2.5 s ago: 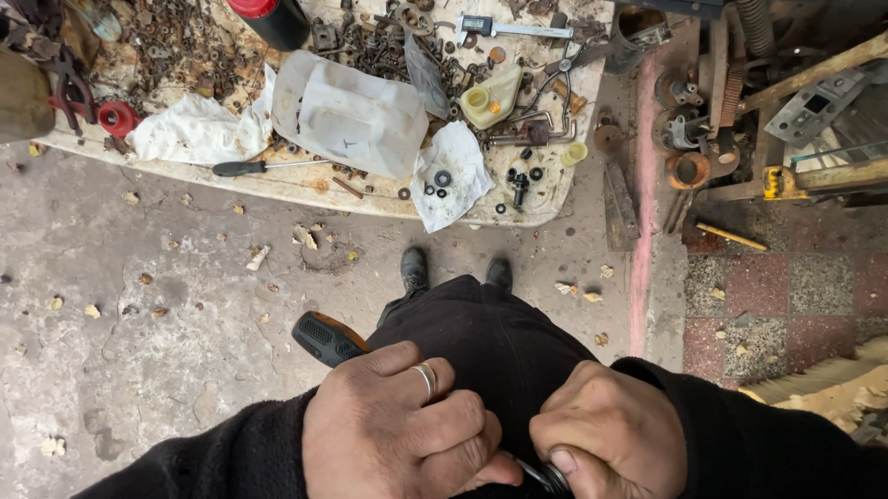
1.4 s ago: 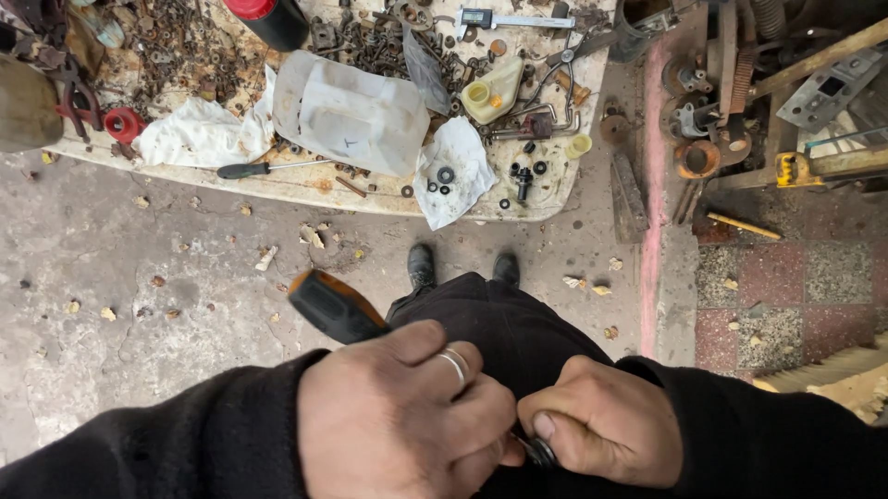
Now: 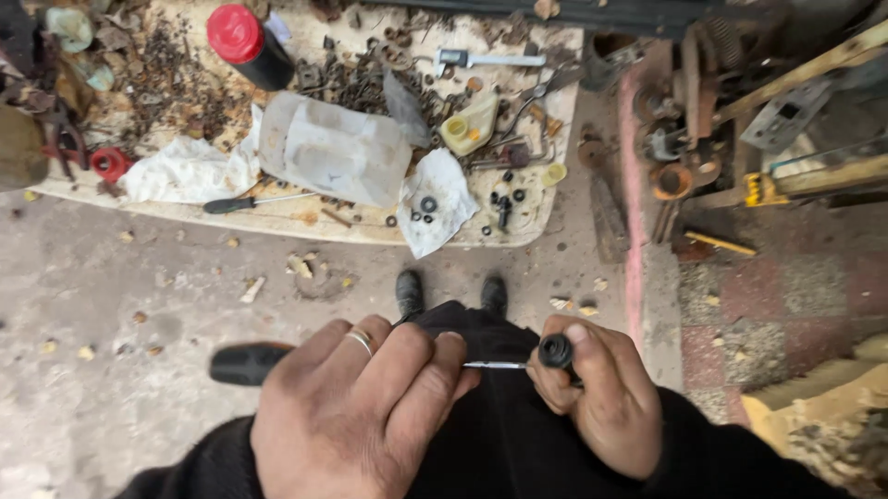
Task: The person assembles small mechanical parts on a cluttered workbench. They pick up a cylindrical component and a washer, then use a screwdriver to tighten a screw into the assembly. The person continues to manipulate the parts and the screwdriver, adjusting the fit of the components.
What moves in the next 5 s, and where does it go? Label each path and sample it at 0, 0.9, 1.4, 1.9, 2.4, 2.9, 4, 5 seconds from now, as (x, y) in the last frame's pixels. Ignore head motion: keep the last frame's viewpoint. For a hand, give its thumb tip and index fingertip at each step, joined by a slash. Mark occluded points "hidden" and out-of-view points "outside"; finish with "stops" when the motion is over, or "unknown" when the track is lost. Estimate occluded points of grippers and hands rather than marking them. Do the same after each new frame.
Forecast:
black and orange screwdriver: (347, 365) (413, 367) (435, 364) (446, 374) (448, 378) (470, 381) (474, 384) (476, 361)
black cylindrical piston with rubber seal: (558, 353) (570, 324) (564, 326) (574, 331) (568, 337) (576, 350) (572, 323) (579, 306)
left hand: (470, 391)/(456, 354) (491, 408)/(531, 323) (492, 420)/(527, 327) (495, 422)/(543, 339) (488, 422)/(544, 345) (493, 389)/(522, 342) (515, 422)/(545, 326) (543, 396)/(567, 299)
right hand: (567, 330)/(550, 382) (605, 303)/(556, 332) (592, 306)/(557, 340) (608, 325)/(573, 317) (593, 332)/(583, 316) (606, 345)/(591, 335) (588, 315)/(588, 321) (599, 302)/(581, 309)

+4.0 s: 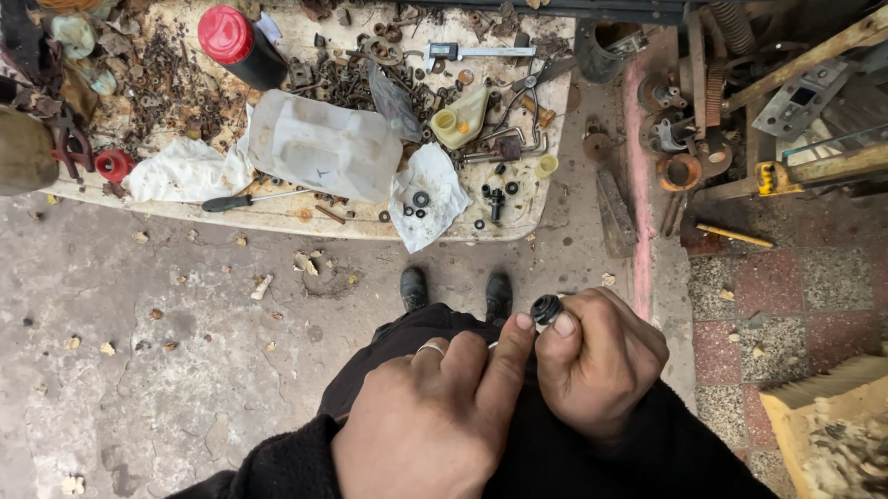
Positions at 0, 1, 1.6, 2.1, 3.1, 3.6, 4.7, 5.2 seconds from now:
black and orange screwdriver: (444, 371) (446, 349) (455, 348) (444, 349) (435, 356) (417, 360) (412, 365) (422, 357)
black cylindrical piston with rubber seal: (547, 312) (561, 296) (620, 319) (592, 325) (584, 335) (572, 333) (571, 343) (588, 339)
left hand: (485, 410)/(515, 314) (515, 385)/(538, 287) (517, 391)/(553, 312) (523, 402)/(565, 319) (508, 412)/(552, 330) (510, 412)/(541, 331) (503, 412)/(532, 331) (504, 410)/(550, 322)
right hand: (561, 304)/(564, 310) (579, 292)/(565, 300) (653, 308)/(605, 325) (631, 314)/(579, 324) (618, 322)/(576, 337) (610, 322)/(565, 333) (605, 323)/(552, 346) (598, 319)/(587, 352)

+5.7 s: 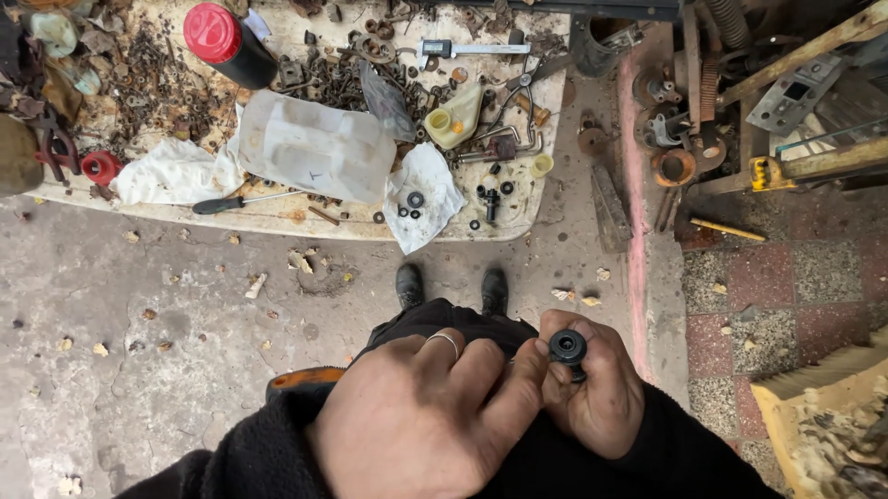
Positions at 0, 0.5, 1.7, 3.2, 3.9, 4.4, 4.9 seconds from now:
black and orange screwdriver: (397, 374) (406, 376) (407, 374) (393, 365) (397, 350) (427, 395) (410, 386)
black cylindrical piston with rubber seal: (568, 351) (581, 359) (584, 367) (576, 361) (586, 376) (550, 471) (533, 472)
left hand: (494, 426)/(527, 345) (494, 436)/(541, 355) (491, 439)/(538, 353) (490, 441)/(538, 353) (471, 393)/(506, 319) (483, 456)/(507, 439) (467, 470)/(506, 449)
right hand: (590, 327)/(575, 370) (594, 331)/(578, 381) (615, 343)/(578, 388) (587, 330)/(561, 373) (598, 345)/(577, 401) (560, 453)/(563, 444) (542, 463)/(553, 454)

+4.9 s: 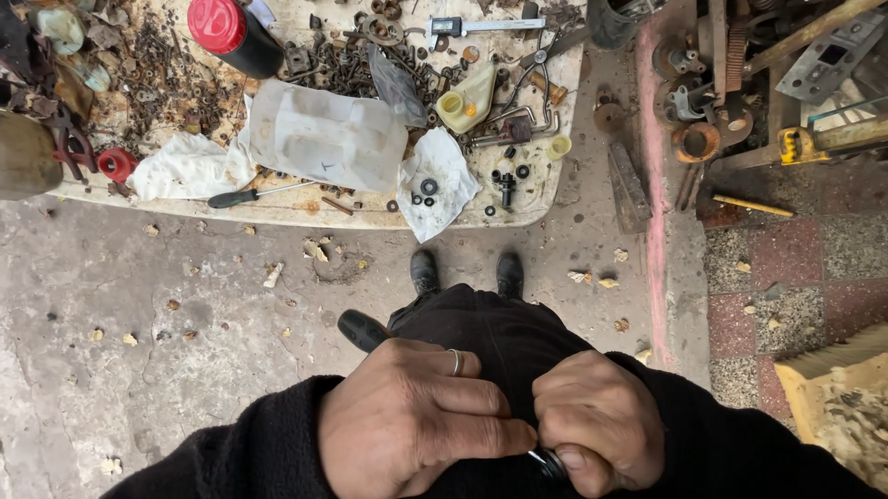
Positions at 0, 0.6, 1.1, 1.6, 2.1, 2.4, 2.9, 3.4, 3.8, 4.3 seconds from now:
black and orange screwdriver: (423, 380) (412, 372) (403, 347) (402, 342) (401, 319) (437, 311) (408, 371) (414, 326) (385, 314) (381, 278)
black cylindrical piston with rubber seal: (551, 464) (544, 457) (538, 441) (534, 435) (531, 420) (530, 411) (529, 366) (566, 326) (571, 275) (560, 274)
left hand: (483, 466)/(525, 445) (492, 474)/(524, 441) (480, 478)/(503, 448) (483, 476)/(510, 437) (471, 469)/(508, 419) (476, 473)/(493, 429) (504, 404)/(495, 341) (494, 343)/(486, 305) (422, 312)/(441, 267) (400, 282)/(429, 294)
right hand: (561, 456)/(571, 446) (555, 443)/(563, 444) (542, 426)/(562, 431) (527, 419)/(540, 437) (524, 391)/(513, 406) (523, 391)/(518, 396) (540, 344)/(525, 367) (575, 296)/(561, 351) (570, 262)/(567, 305) (560, 261)/(560, 305)

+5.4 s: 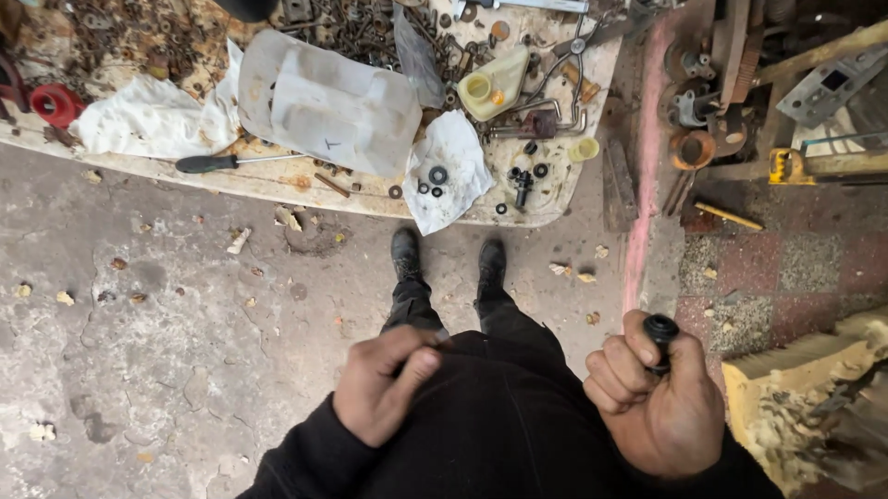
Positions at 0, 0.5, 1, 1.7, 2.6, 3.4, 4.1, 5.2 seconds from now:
black and orange screwdriver: (409, 353) (459, 381) (473, 374) (477, 375) (471, 372) (477, 381) (455, 403) (424, 438)
black cylindrical piston with rubber seal: (659, 337) (595, 388) (614, 349) (611, 350) (629, 331) (614, 346) (628, 369) (620, 383)
left hand: (431, 351)/(438, 336) (499, 412)/(540, 369) (566, 391)/(523, 392) (569, 385)/(525, 395) (579, 376)/(537, 381) (575, 386)/(535, 378) (538, 438)/(566, 402) (542, 492)/(564, 430)
right hand: (657, 326)/(657, 362) (616, 360)/(596, 401) (618, 333)/(608, 376) (619, 336)/(605, 373) (655, 317)/(609, 340) (638, 336)/(608, 364) (667, 335)/(624, 402) (679, 353)/(613, 416)

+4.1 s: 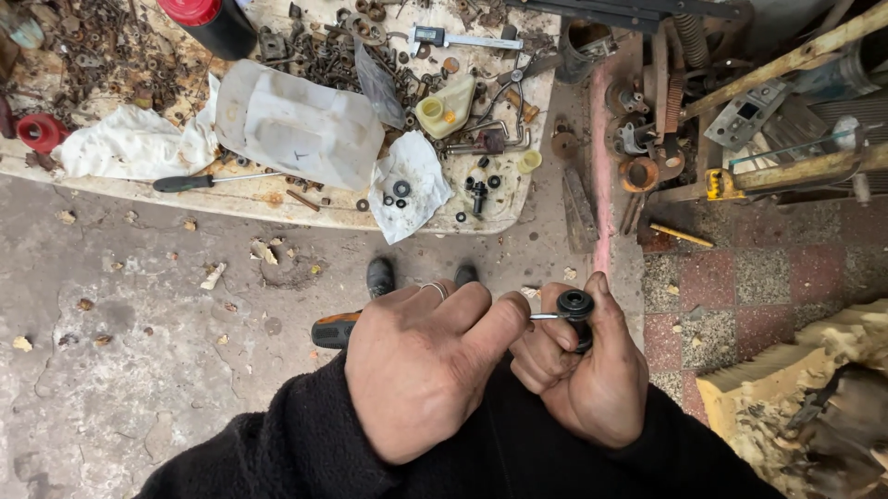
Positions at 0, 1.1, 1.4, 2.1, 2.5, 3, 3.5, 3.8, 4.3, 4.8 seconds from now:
black and orange screwdriver: (423, 326) (395, 349) (396, 367) (383, 320) (437, 336) (474, 328) (500, 342) (510, 309) (537, 299) (535, 280)
black cylindrical piston with rubber seal: (576, 312) (572, 329) (572, 327) (544, 366) (583, 326) (535, 352) (539, 347) (549, 296) (556, 293) (566, 270)
left hand: (496, 355)/(515, 315) (497, 390)/(511, 331) (500, 382)/(507, 315) (476, 411)/(480, 373) (527, 357)/(531, 322) (542, 374)/(549, 335) (555, 379)/(547, 351) (557, 314)/(536, 308) (579, 310)/(559, 277) (585, 287)/(563, 279)
right hand: (606, 279)/(574, 340) (618, 296)/(568, 359) (617, 297)/(548, 343) (562, 327)/(542, 390) (607, 293)/(584, 362) (579, 323)/(530, 366) (550, 327)/(523, 328) (567, 287)/(552, 298) (582, 270)/(579, 293) (598, 242)/(577, 269)

